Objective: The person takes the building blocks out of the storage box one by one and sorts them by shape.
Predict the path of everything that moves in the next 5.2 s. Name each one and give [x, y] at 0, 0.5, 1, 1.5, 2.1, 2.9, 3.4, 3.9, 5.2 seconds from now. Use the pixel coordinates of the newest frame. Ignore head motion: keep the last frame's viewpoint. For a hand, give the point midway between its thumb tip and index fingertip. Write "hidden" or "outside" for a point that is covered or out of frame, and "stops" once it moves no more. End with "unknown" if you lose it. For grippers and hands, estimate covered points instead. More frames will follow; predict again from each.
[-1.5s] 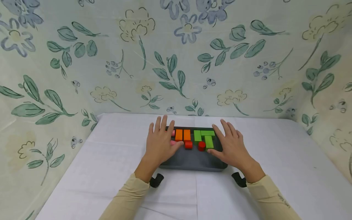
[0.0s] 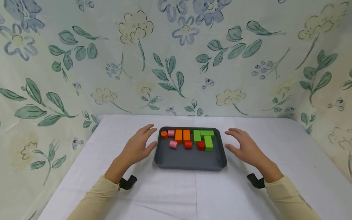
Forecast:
green rectangular block: [208, 143] [208, 143] [208, 143] [208, 143] [208, 143] [208, 143] [207, 143] [208, 144] [227, 137]
right hand: [229, 140] [228, 140] [225, 141] [222, 140] unknown

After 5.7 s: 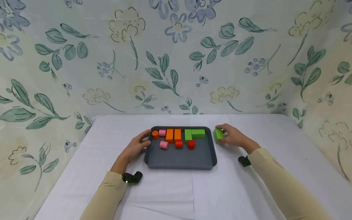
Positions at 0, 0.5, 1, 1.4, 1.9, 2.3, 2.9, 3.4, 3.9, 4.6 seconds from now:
green rectangular block: [198, 133] [198, 133] [198, 133] [198, 133] [200, 138] [201, 138] [206, 126] [232, 128] [228, 136] [226, 135]
right hand: [220, 134] [219, 136] [218, 133] [209, 131] [207, 139] [206, 142] [210, 126] [236, 128] [230, 136] [227, 136]

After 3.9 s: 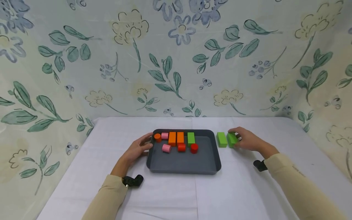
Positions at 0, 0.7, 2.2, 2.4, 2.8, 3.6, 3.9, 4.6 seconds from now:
green rectangular block: [191, 138] [191, 138] [191, 138] [191, 138] [189, 142] [208, 129] [225, 124] [240, 136]
red cylinder block: [194, 148] [194, 148] [194, 148] [194, 148] [202, 156] [208, 157] stops
right hand: [234, 139] [231, 140] [193, 138] [192, 139] [191, 142] [211, 129] [228, 125] [244, 137]

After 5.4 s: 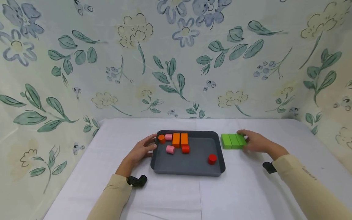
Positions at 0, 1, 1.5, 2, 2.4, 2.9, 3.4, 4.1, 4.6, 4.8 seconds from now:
orange rectangular block: hidden [183, 140] [183, 141] [189, 137] [227, 127] [260, 134] [250, 138] stops
red cylinder block: [185, 149] [185, 149] [178, 150] stops
right hand: [243, 142] [186, 140] [185, 144] [191, 138] [229, 128] [263, 135] [253, 138] [251, 142] [250, 136] [249, 126]

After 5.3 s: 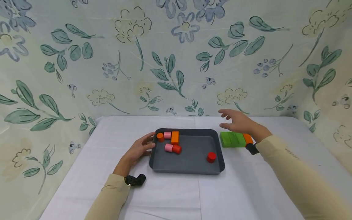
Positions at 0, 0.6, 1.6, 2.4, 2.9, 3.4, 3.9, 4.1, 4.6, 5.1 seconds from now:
orange rectangular block: [175, 137] [175, 137] [174, 139] [171, 141] [180, 135] [240, 122] [263, 130] [261, 131] [261, 133] [260, 134]
right hand: [222, 119] [192, 125] [177, 140] [175, 140] [181, 136] [240, 123] [268, 131] [266, 131] [265, 133] [262, 135]

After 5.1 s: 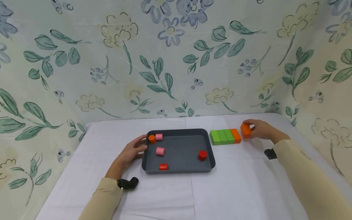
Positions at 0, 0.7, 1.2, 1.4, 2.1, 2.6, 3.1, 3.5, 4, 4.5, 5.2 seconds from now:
red cylinder block: [163, 167] [163, 167] [163, 167] [163, 167] [163, 167] [163, 167] [163, 167] [163, 167] [163, 167] [164, 166] [176, 159]
right hand: [248, 131] [248, 134] [247, 134] [246, 134] [244, 135] [244, 135] [225, 131] [192, 156] [172, 161] [164, 173] [179, 163]

